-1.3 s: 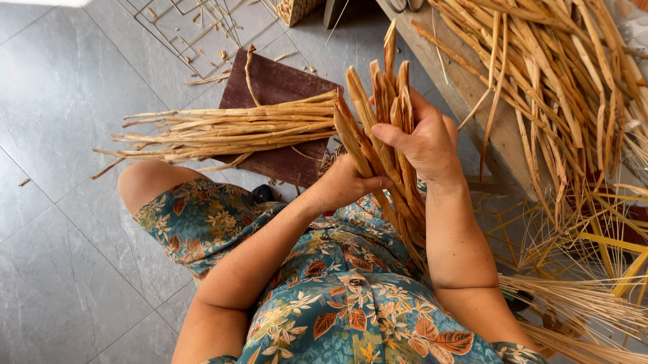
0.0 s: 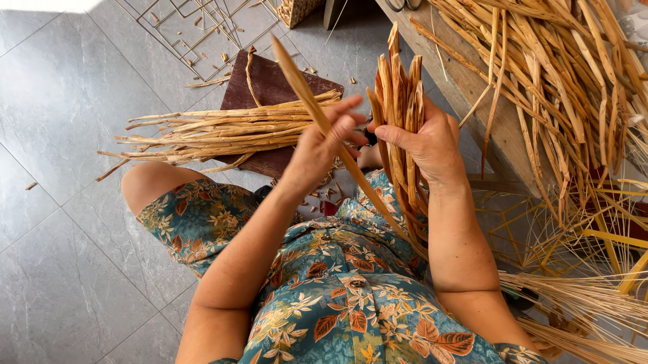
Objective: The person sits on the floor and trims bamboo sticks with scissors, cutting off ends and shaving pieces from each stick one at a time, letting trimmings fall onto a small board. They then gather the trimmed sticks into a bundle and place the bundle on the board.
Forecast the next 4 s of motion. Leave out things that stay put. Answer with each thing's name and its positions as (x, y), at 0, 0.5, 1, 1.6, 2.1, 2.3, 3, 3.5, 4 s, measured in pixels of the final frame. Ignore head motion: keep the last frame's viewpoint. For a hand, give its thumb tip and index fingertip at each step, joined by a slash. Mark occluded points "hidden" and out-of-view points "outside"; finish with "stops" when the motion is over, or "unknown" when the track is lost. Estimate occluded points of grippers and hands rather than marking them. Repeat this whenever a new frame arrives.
thick bundle of golden-brown sticks: (403, 152) (383, 163) (392, 188) (393, 206) (367, 172) (220, 122) (188, 97) (246, 122) (247, 120)
bunch of pale trimmed sticks: (235, 131) (235, 131) (235, 131) (235, 131) (235, 131) (235, 131) (235, 131) (235, 131) (268, 109)
left hand: (349, 121)/(358, 99) (398, 177)/(397, 147) (412, 204)/(426, 150) (406, 191)/(418, 166) (379, 156)/(384, 150) (183, 97)/(190, 83) (264, 75)/(269, 56) (332, 138)/(321, 85) (312, 128)/(314, 81)
right hand: (379, 133)/(384, 96) (361, 142)/(364, 98) (399, 127)/(362, 101) (346, 171)/(317, 143) (387, 130)/(353, 93) (414, 132)/(378, 101) (354, 137)/(357, 121) (327, 148)/(341, 131) (330, 115)/(332, 105)

